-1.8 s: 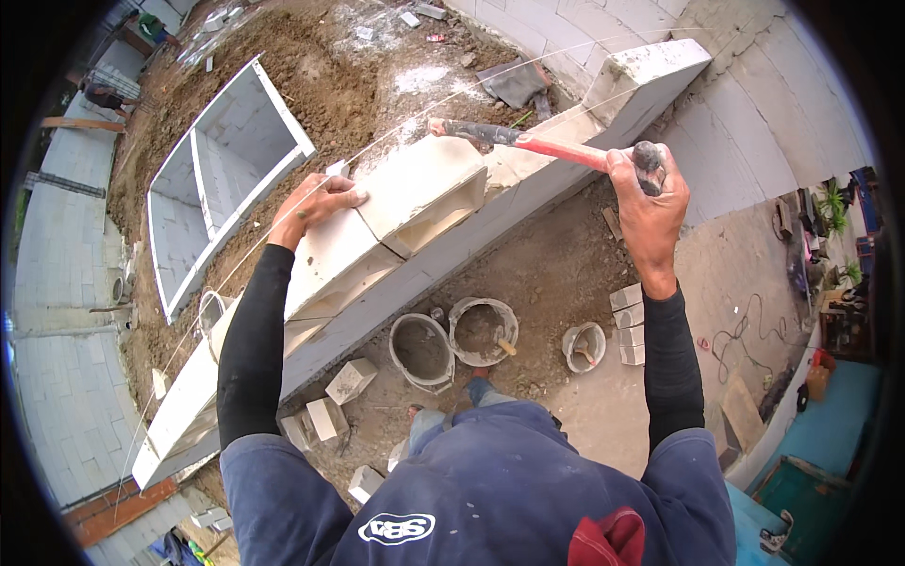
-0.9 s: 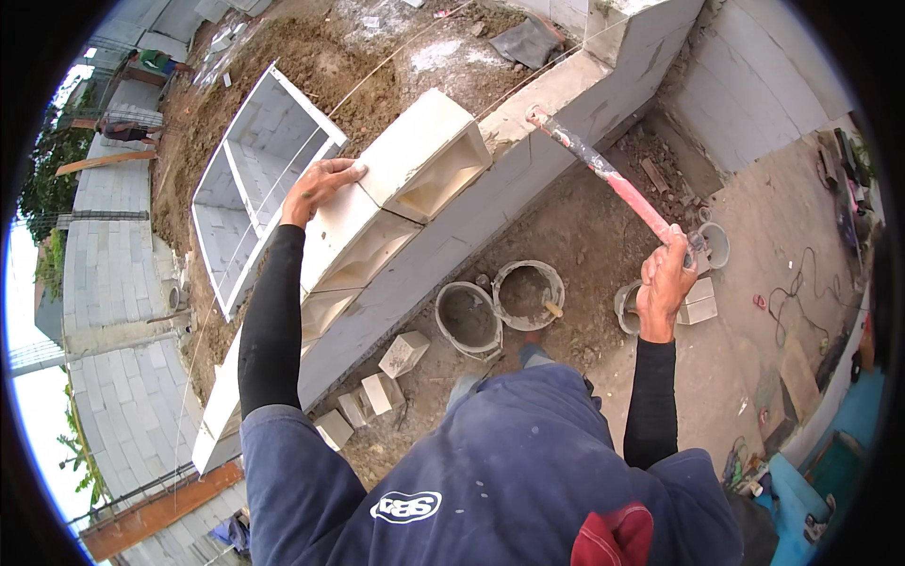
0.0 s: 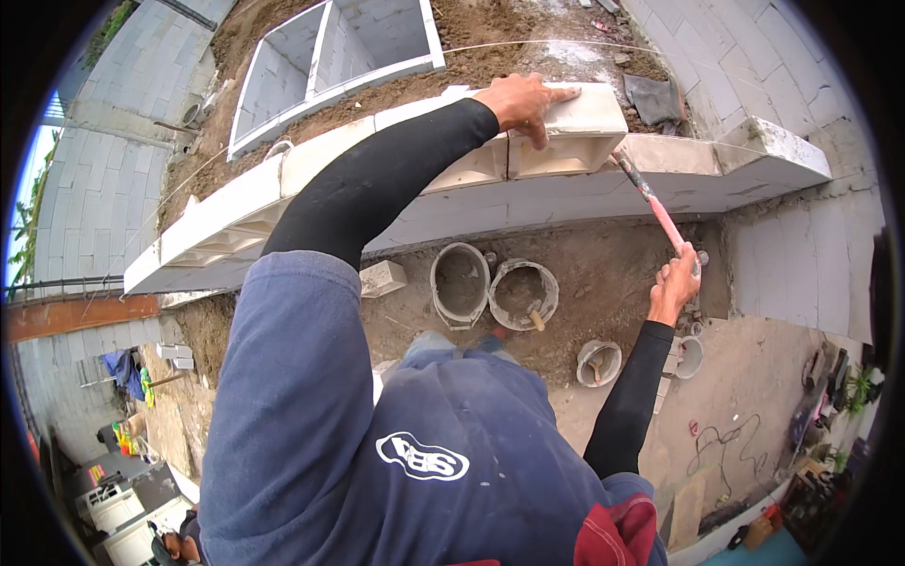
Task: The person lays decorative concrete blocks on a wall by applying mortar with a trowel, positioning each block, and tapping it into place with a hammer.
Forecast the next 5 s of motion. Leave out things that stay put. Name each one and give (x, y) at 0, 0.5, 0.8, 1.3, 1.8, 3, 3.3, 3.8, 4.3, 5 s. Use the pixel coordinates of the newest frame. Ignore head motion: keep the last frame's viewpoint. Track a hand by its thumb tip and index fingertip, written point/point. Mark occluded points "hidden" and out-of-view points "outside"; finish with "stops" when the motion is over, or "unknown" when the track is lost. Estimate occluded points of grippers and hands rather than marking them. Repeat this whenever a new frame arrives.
red-handled hammer: (659, 211) (679, 243) (649, 314) (493, 116) (495, 95) hidden hidden hidden hidden hidden
wooden-handled trowel: (534, 313) (534, 313) (534, 313) (534, 313) (534, 313) (534, 313) (535, 312) (523, 292) (516, 311) (523, 314)
left hand: (535, 144)/(573, 94) (526, 152)/(550, 80) (420, 275)/(408, 249) (398, 342)/(387, 330) (406, 435)/(403, 433) (502, 441)/(484, 438) (514, 452)/(490, 445) (513, 452)/(489, 443) (509, 453)/(485, 442) (496, 445)/(477, 436)
right hand: (688, 242)/(683, 249) (703, 294)/(694, 299) (684, 361)/(673, 367) (595, 96)/(597, 117) (553, 71)/(581, 80) (547, 346)/(561, 344) (533, 317)/(545, 321) (525, 303)/(529, 300) (518, 315)/(523, 318) (528, 321)/(523, 326)

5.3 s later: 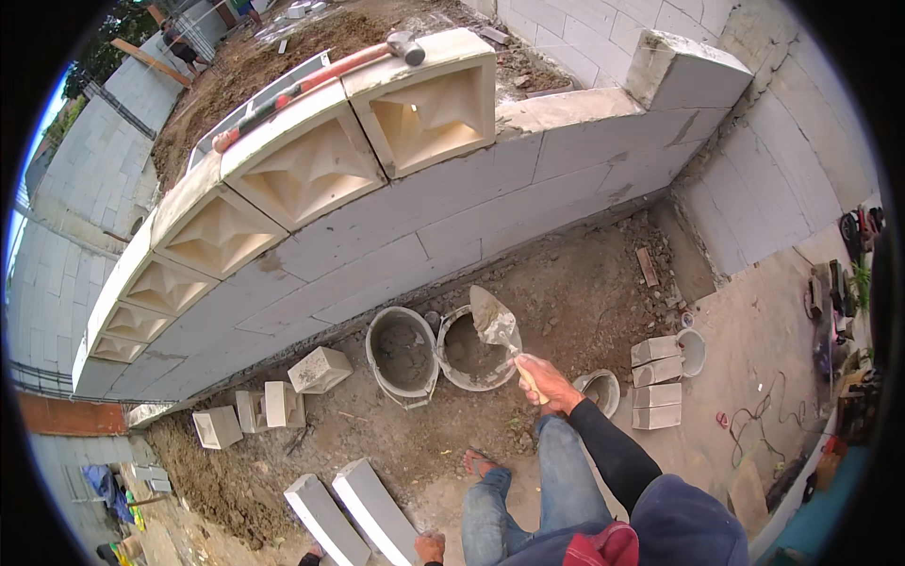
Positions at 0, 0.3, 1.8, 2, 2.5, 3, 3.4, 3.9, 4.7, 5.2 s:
wooden-handled trowel: (509, 341) (566, 163) (609, 241) (524, 338) (475, 371) (499, 358) (599, 140) (569, 141) (586, 130) (548, 186)
left hand: (438, 532)/(438, 535) (442, 554)/(434, 550) (483, 560)/(479, 564) outside outside outside (461, 516)/(456, 518) (473, 512)/(464, 511) (462, 517)/(460, 519) (459, 521)/(460, 530)
right hand: (521, 354)/(510, 363) (589, 203)/(579, 188) (611, 276)/(614, 253) (533, 356)/(537, 344) (476, 387)/(486, 383) (516, 369)/(507, 378) (613, 186)/(609, 166) (599, 180)/(598, 153) (595, 166)/(598, 143) (568, 224)/(566, 188)

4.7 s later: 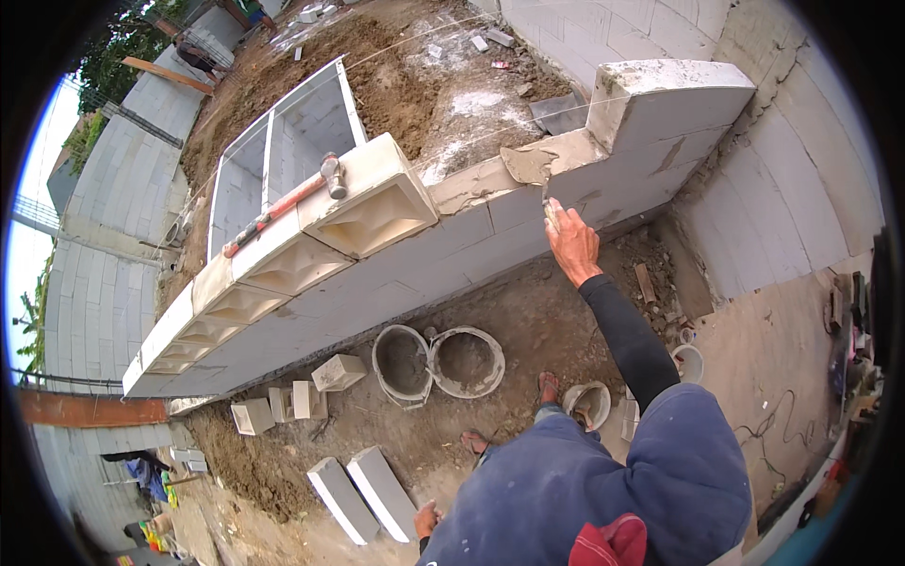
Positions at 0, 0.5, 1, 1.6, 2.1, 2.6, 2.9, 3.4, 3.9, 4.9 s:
wooden-handled trowel: (542, 184) (498, 246) (537, 235) (518, 294) (484, 379) (471, 380) (472, 382) (466, 235) (443, 223) (485, 354)
left hand: (436, 503)/(436, 504) (432, 506)/(434, 514) (430, 511)/(426, 516) (449, 529)/(445, 527) outside outside (441, 554)/(440, 555) (456, 526)/(444, 514) (466, 526)/(454, 517) (486, 551)/(486, 545)
right hand: (547, 222)/(553, 198) (514, 281)/(512, 250) (537, 273)/(546, 249) (520, 329)/(525, 324) (490, 373)/(499, 374) (477, 384)/(485, 387) (483, 391)/(484, 397) (488, 266)/(486, 251) (473, 251)/(476, 230) (505, 362)/(508, 353)

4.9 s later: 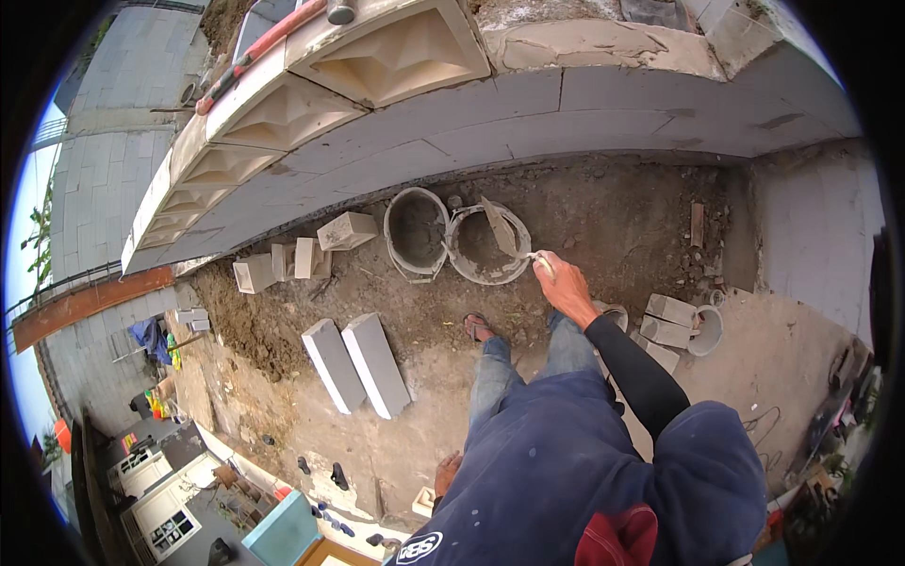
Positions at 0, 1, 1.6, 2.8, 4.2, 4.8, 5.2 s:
wooden-handled trowel: (515, 248) (489, 270) (495, 58) (485, 78) (519, 60) (499, 56) (521, 257)
left hand: (461, 458)/(463, 450) (439, 456)/(441, 460) (456, 420)/(454, 399) (449, 401)/(445, 396) (471, 410)/(457, 403) (485, 413)/(477, 406) (486, 421)/(488, 422)
right hand: (536, 265)/(540, 253) (499, 279)/(497, 285) (541, 83)/(543, 62) (516, 113)/(521, 102) (537, 72)/(525, 59) (516, 89)/(523, 69) (539, 270)/(544, 248)

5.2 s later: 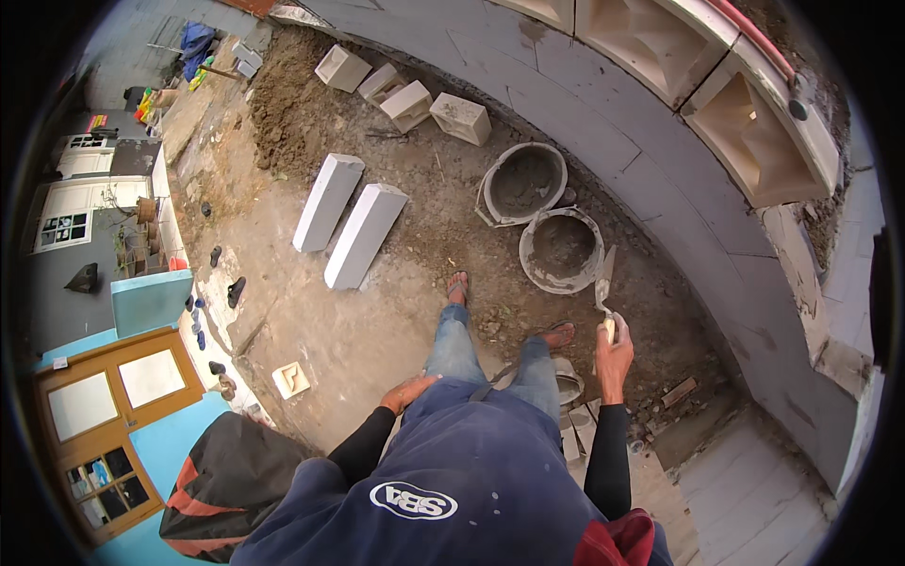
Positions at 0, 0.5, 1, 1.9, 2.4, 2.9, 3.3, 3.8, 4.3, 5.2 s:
wooden-handled trowel: (602, 299) (549, 274) stops
cream decorative concrete block: (461, 119) (461, 119) (461, 119) (423, 213) (352, 270) (432, 308) (451, 334) (484, 360) (469, 371) (496, 372)
left hand: (436, 379)/(427, 376) (398, 381)/(384, 373) (380, 367)/(379, 377) (363, 244)/(392, 256) (337, 279)/(355, 270) (403, 313)/(424, 292) (413, 327)/(432, 318) (449, 338)/(471, 333) (443, 353)/(465, 344) (476, 355)/(497, 343)
right hand: (604, 322)/(619, 310) (556, 299)/(571, 303) (482, 160)/(488, 141) (452, 207)/(449, 224) (366, 296)/(394, 233) (408, 362)/(464, 317) (462, 372)/(479, 361) (469, 399)/(531, 397) (472, 400)/(516, 372) (492, 403)/(561, 378)

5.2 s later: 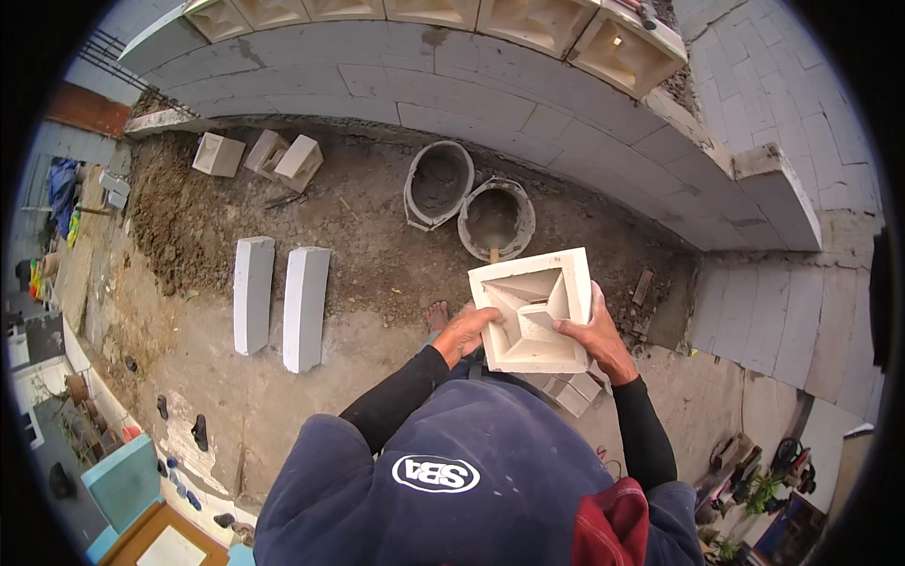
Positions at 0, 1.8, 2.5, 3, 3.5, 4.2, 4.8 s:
cream decorative concrete block: (532, 313) hidden (704, 95) (689, 98) stops
left hand: (503, 316)/(507, 302) (653, 83)/(641, 78) (670, 130)/(645, 139) (659, 114)/(646, 116) (651, 112)/(641, 114) stops

